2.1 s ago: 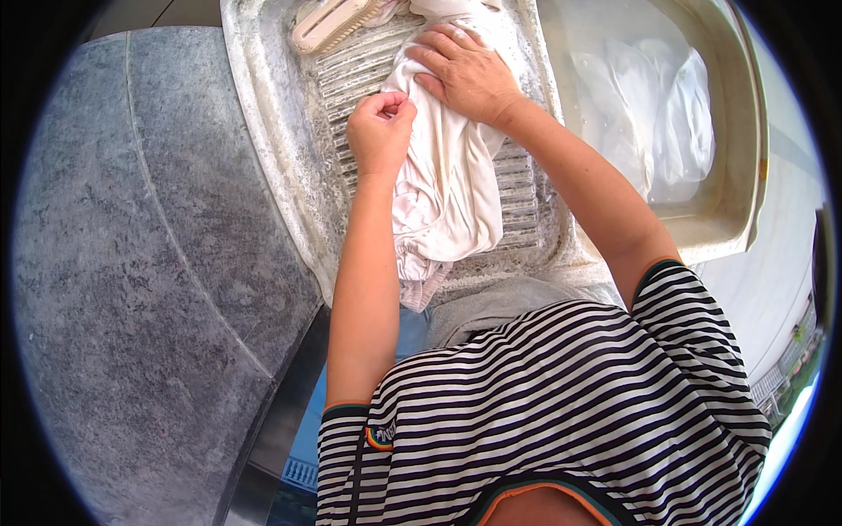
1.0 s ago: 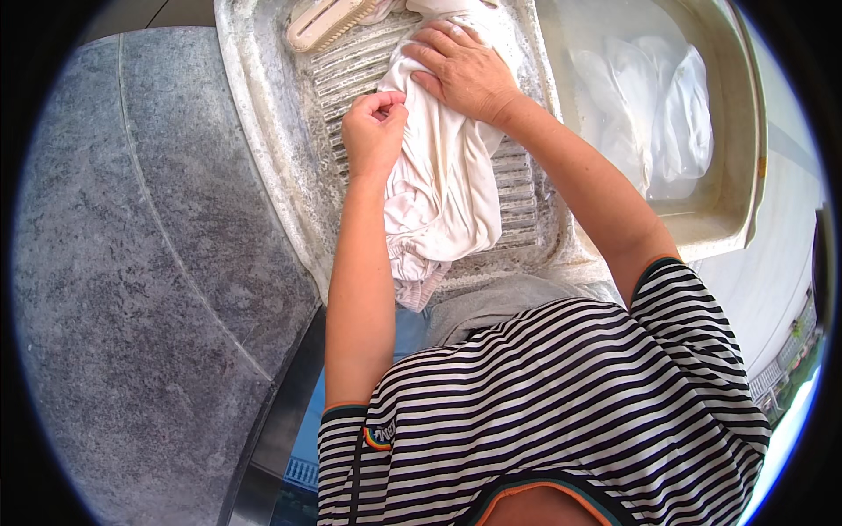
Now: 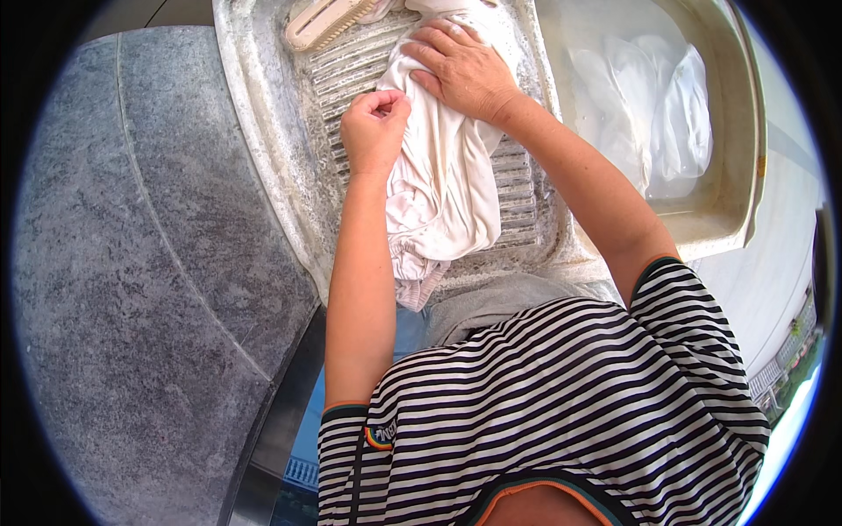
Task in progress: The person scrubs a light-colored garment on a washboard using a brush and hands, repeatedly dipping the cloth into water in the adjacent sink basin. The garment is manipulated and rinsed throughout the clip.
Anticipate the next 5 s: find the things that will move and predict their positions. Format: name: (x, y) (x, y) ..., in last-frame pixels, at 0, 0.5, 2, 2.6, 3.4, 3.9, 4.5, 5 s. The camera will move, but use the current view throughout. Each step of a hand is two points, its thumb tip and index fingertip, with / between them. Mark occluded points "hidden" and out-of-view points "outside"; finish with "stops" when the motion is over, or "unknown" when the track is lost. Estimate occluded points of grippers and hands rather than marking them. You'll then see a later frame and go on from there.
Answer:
white garment with pink trim: (442, 162) (442, 162) (457, 146) (440, 142) (455, 112) (446, 107) (416, 136) (403, 148)
left hand: (402, 101)/(399, 95) (402, 102)/(399, 98) (482, 196)/(414, 134) (456, 207)/(390, 160) (442, 199)/(392, 160) (440, 198)/(391, 159) (375, 186)/(373, 170) (360, 185)/(307, 169)
right hand: (414, 72)/(406, 44) (413, 71)/(406, 43) (401, 101)/(413, 90) (367, 92)/(375, 83) (423, 212)/(432, 199) (415, 214)/(429, 203) (405, 52)/(408, 25) (447, 93)/(440, 84)

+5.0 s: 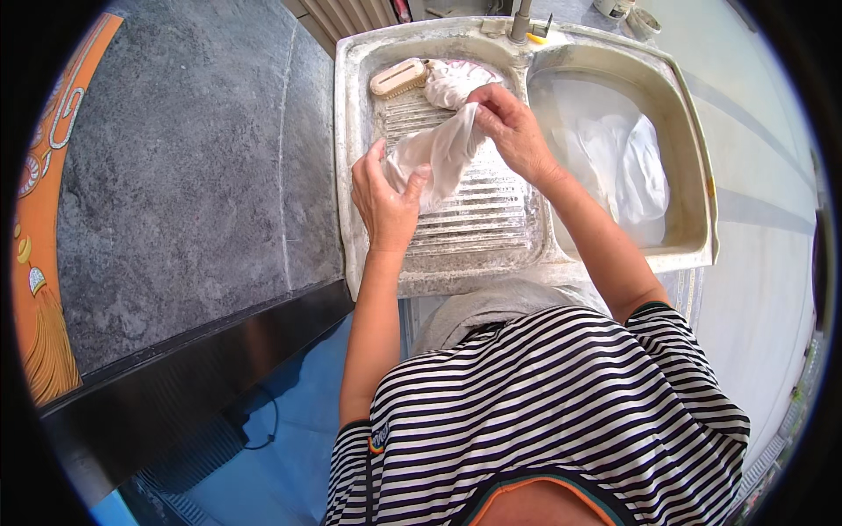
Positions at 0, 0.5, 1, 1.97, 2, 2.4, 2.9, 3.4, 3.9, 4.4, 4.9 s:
white garment with pink trim: (445, 138) (458, 150) (488, 117) (477, 148) (477, 153) (461, 158) (470, 132) (475, 123) (458, 143) (473, 124) (452, 150)
left hand: (414, 161)/(386, 143) (399, 170)/(399, 171) (429, 144)/(454, 137) (453, 190)/(440, 193) (446, 189)/(433, 193) (371, 153)/(396, 153) (386, 146)/(402, 165) (407, 144)/(432, 142) (387, 164)/(397, 156) (398, 146)/(423, 150) (381, 132)/(418, 135)
right hand: (471, 109)/(468, 107) (499, 111)/(503, 113) (433, 132)/(448, 135) (456, 117)/(470, 116) (463, 128)/(475, 121) (446, 137)/(440, 143) (411, 225)/(422, 218) (411, 175)/(426, 173) (460, 81)/(460, 89) (399, 176)/(418, 172) (442, 156)/(428, 115)

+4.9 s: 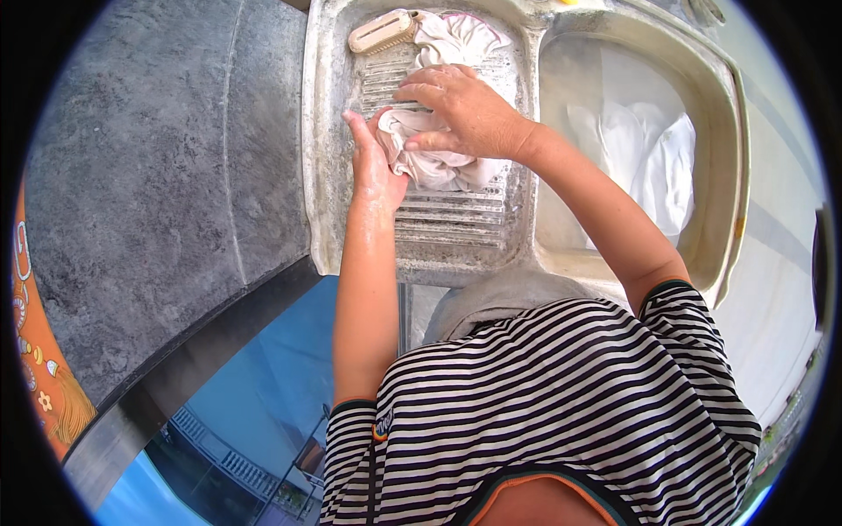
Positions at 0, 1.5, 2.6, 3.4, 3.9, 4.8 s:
white garment with pink trim: (428, 131) (471, 110) (460, 119) (469, 103) (456, 152) (392, 156)
left hand: (344, 110)/(397, 105) (434, 168)/(438, 167) (348, 133)/(375, 130) (312, 128)/(350, 102) (421, 157)/(437, 145) (480, 204)/(462, 158)
right hand: (407, 144)/(398, 91) outside (353, 217)/(372, 212) (337, 144)/(359, 107) (183, 371)/(192, 337) (455, 120)/(472, 103)

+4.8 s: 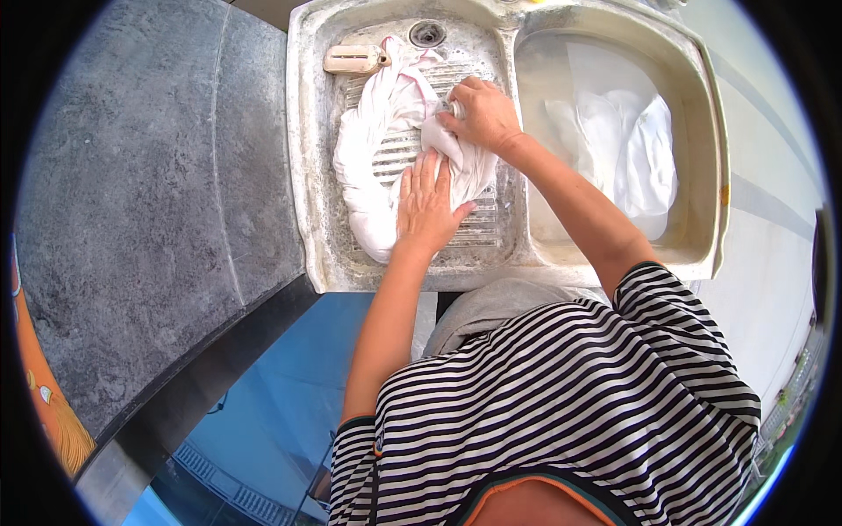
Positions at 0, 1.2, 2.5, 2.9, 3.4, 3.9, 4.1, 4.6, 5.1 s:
white garment with pink trim: (382, 164) (446, 152) (405, 158) (407, 158) (464, 127) (462, 123) (460, 108) stops
beige scrub brush: (353, 59) (353, 59) (353, 59) (353, 59) (353, 59) (361, 37) (455, 164) (450, 172) (446, 167)
left hand: (473, 206)/(451, 161) (421, 214)/(422, 185) (495, 216)/(466, 162) (493, 204)/(454, 152) (485, 204)/(467, 154) (483, 197)/(474, 177) (484, 191)/(476, 170) (473, 205)/(466, 185) (470, 218)/(466, 199)
right hand: (442, 123)/(457, 106) (454, 68)/(462, 65) (457, 189)/(472, 179) (446, 114)/(462, 109) (428, 33)/(433, 19) (370, 61)/(352, 24) (446, 157)/(429, 114) (433, 157)/(425, 118) (429, 164)/(419, 123)

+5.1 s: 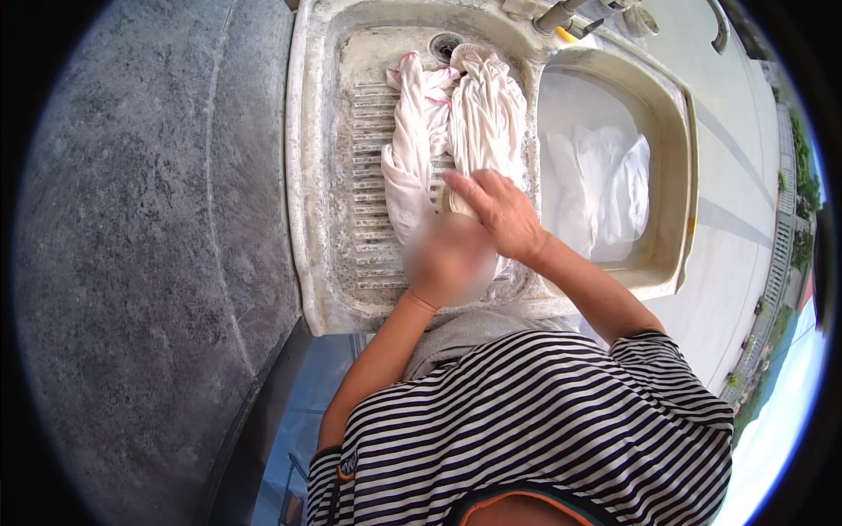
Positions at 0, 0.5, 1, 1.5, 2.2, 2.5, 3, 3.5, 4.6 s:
white garment with pink trim: (476, 138) (459, 191) (438, 185) (477, 150) (443, 172) (437, 148) (444, 151) (433, 158) (422, 182)
beige scrub brush: (466, 201) (416, 104) (544, 66) hidden (451, 57) (397, 206) (351, 167) (510, 118) (429, 113)
left hand: (479, 252)/(478, 234) (453, 240)/(438, 251) (363, 217)/(347, 206) (442, 176)/(424, 142) (427, 258)/(406, 226) (425, 259)/(399, 228) (414, 258)/(396, 224) (419, 274)/(393, 238) (371, 276)/(357, 223)
right hand: (447, 197)/(442, 151) (381, 89)/(400, 56) outside unknown

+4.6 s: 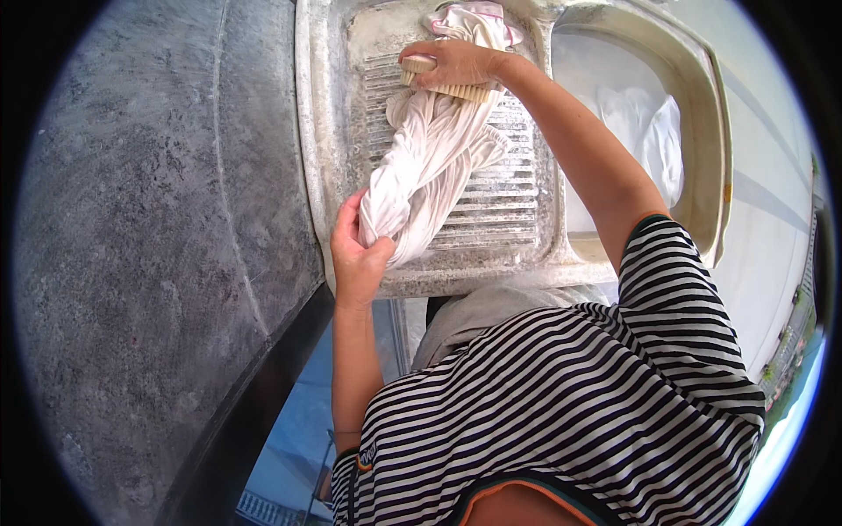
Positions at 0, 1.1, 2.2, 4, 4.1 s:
white garment with pink trim: (437, 145) (426, 158) (438, 160) (448, 156) (453, 151)
beige scrub brush: (445, 80) (453, 114) (463, 132) (472, 97) (482, 63)
left hand: (390, 238)/(375, 188) (466, 247)/(458, 224) (419, 213)/(416, 198) (425, 212)/(434, 211) (427, 213)/(434, 211)
right hand: (415, 78)/(403, 51) (430, 132)/(434, 91) (426, 117)/(427, 80) (456, 107)/(459, 72) (463, 71)/(469, 40)

